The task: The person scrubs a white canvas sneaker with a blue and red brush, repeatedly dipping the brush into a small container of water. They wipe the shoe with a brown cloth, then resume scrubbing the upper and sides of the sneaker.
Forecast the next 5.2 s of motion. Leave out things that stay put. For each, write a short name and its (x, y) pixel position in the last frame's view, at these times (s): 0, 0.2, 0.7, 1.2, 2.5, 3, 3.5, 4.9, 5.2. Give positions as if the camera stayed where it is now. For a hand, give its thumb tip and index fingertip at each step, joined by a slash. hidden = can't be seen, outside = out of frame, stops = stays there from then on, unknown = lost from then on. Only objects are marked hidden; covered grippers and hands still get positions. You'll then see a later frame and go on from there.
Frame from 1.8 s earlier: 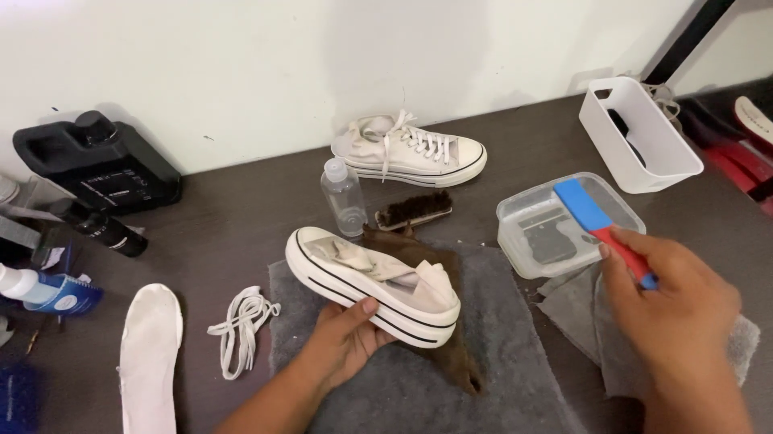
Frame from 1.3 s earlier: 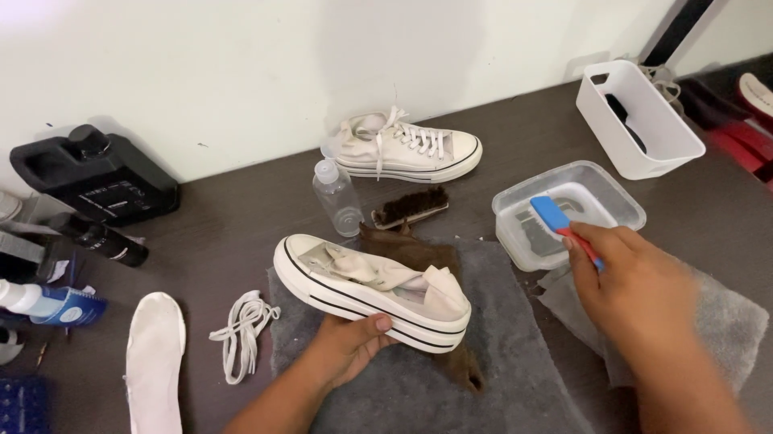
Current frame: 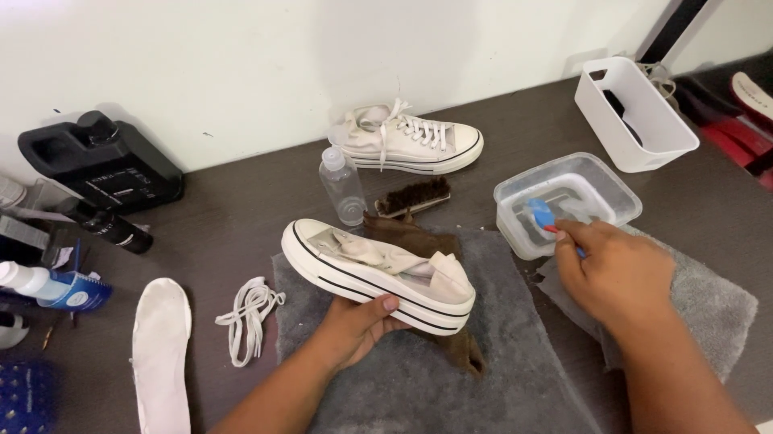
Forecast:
blue and red scrub brush: (553, 227) (553, 226) (557, 224) (552, 226) (558, 224) (579, 209) (604, 190) (626, 161) (624, 167)
right hand: (569, 234)/(560, 219) (571, 235)/(561, 219) (575, 233)/(566, 217) (570, 234)/(559, 221) (579, 232)/(569, 222) (619, 216)/(596, 210) (654, 219)/(634, 197) (622, 215)/(642, 174) (623, 220)/(641, 181)

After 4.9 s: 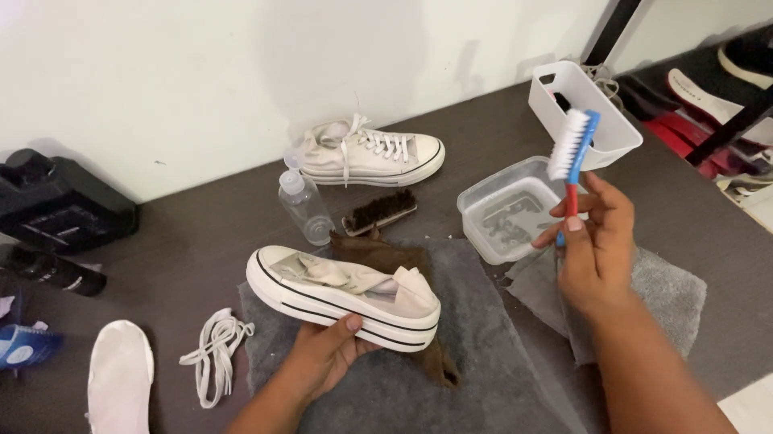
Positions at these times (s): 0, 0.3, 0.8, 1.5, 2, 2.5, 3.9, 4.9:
blue and red scrub brush: (572, 169) (571, 173) (551, 203) (555, 211) (542, 215) (559, 210) (586, 206) (574, 210)
right hand: (574, 221)/(588, 180) (575, 224)/(588, 186) (574, 217)/(567, 204) (563, 204)/(584, 230) (546, 211)/(580, 228) (569, 200)/(586, 226) (608, 194)/(612, 222) (594, 199)/(607, 227)

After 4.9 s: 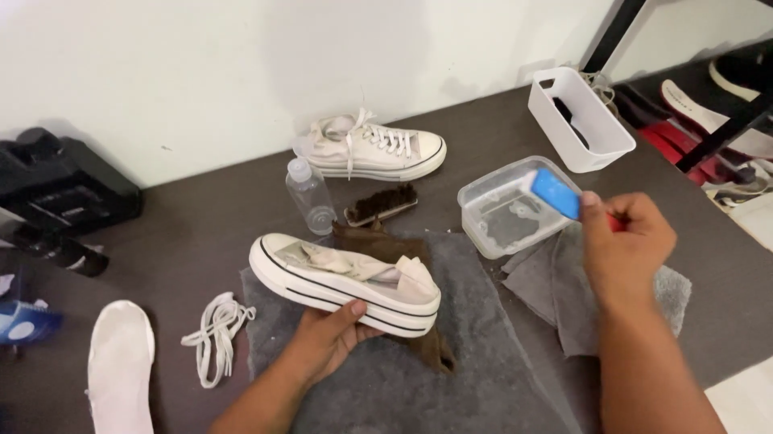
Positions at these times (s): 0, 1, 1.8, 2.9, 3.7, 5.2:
blue and red scrub brush: (572, 205) (561, 203) (555, 202) (557, 202) (576, 195) (464, 300)
left hand: (361, 304)/(374, 279) (364, 304)/(375, 280) (364, 305)/(375, 280) (359, 300)/(372, 277) (363, 304)/(376, 281) (355, 318)/(373, 280)
right hand: (592, 194)/(603, 221) (575, 192)/(586, 210) (570, 190)/(585, 213) (572, 192)/(584, 216) (598, 186)/(601, 207) (477, 293)/(487, 293)

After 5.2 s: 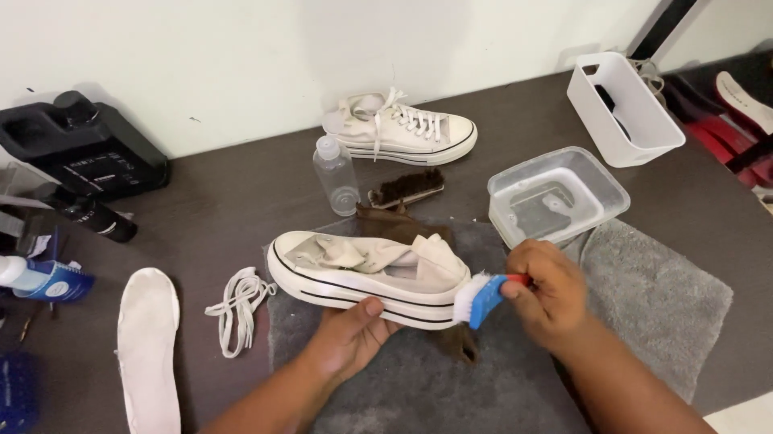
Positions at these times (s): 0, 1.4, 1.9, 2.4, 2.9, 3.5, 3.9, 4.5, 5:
white canvas sneaker without laces: (370, 281) (361, 292) (363, 293) (364, 282) (382, 289) (383, 293) (394, 301) (404, 319) (404, 315)
blue and red scrub brush: (493, 292) (511, 293) (462, 320) (482, 313) (521, 301) (508, 324) (509, 326) (511, 362) (509, 356)
left hand: (378, 302)/(397, 264) (423, 323)/(423, 285) (426, 325)/(433, 291) (402, 318)/(411, 278) (394, 322)/(415, 290) (379, 318)/(400, 285) (376, 323)/(399, 285) (376, 345)/(409, 311) (376, 341)/(407, 302)
right hand: (508, 286)/(516, 286) (535, 258)/(545, 282) (475, 294)/(494, 300) (504, 287)/(513, 293) (566, 278)/(541, 277) (547, 302)/(527, 297) (546, 294)/(521, 295) (524, 313)/(494, 319) (519, 305)/(483, 318)

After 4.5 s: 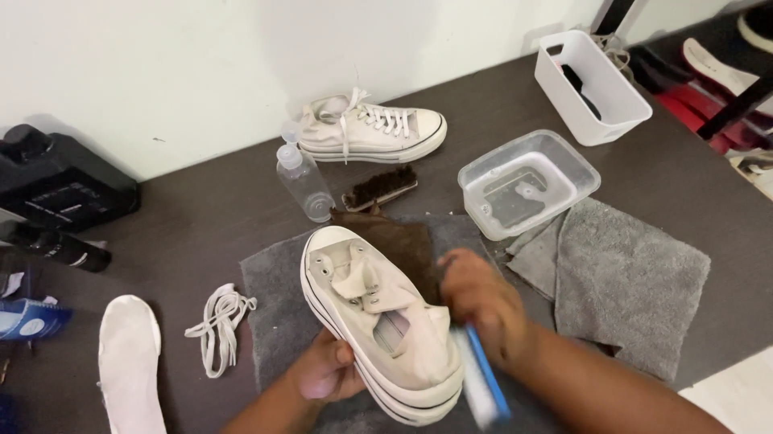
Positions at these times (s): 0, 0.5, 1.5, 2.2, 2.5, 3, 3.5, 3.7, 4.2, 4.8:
white canvas sneaker without laces: (378, 324) (378, 320) (353, 288) (356, 288) (355, 290) (353, 293) (353, 297) (347, 298) (358, 297) (362, 301)
blue and red scrub brush: (476, 362) (474, 356) (454, 327) (452, 332) (466, 311) (469, 310) (480, 302) (482, 292) (480, 320) (487, 309)
left hand: (350, 354)/(383, 316) (352, 349)/(381, 306) (354, 312)/(371, 277) (359, 312)/(374, 276) (357, 315)/(375, 276) (363, 322)/(381, 284) (381, 336)/(401, 298) (379, 338)/(401, 299) (377, 340)/(401, 305) (378, 348)/(402, 309)
right hand: (485, 310)/(459, 318) (478, 303)/(448, 318) (487, 294)/(469, 297) (484, 308)/(467, 301) (500, 276)/(477, 282) (503, 279)/(482, 280) (517, 266)/(490, 274) (512, 255)/(496, 264) (511, 284)/(482, 284) (513, 270)/(494, 272)

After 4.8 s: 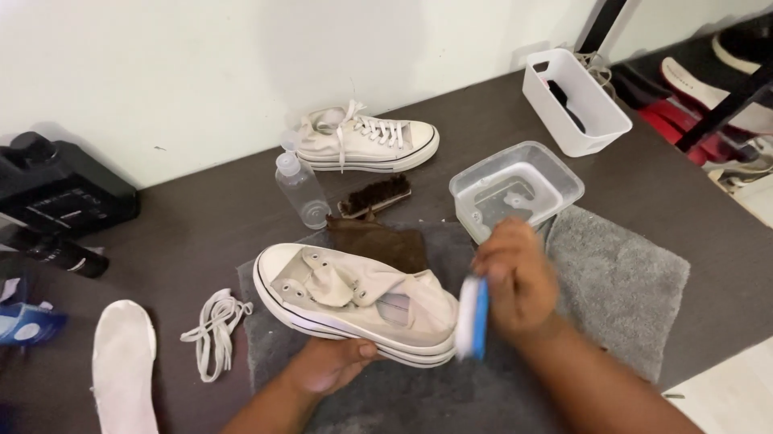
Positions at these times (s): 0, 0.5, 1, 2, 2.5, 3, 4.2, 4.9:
white canvas sneaker without laces: (356, 304) (346, 299) (339, 293) (345, 299) (364, 315) (373, 326) (362, 305) (371, 310)
blue and red scrub brush: (475, 306) (449, 338) (472, 283) (478, 281) (478, 359) (469, 342) (461, 329) (459, 334)
left hand: (371, 349)/(395, 312) (362, 338)/(385, 303) (374, 327)/(387, 290) (366, 340)/(388, 296) (358, 362)/(373, 331) (357, 376)/(380, 341) (345, 337)/(373, 299) (346, 340)/(376, 304)
right hand: (498, 268)/(481, 272) (471, 312)/(463, 307) (500, 256)/(490, 263) (504, 245)/(491, 258) (493, 325)/(462, 316) (477, 298)/(451, 310) (477, 289)/(454, 300) (464, 294)/(441, 305)

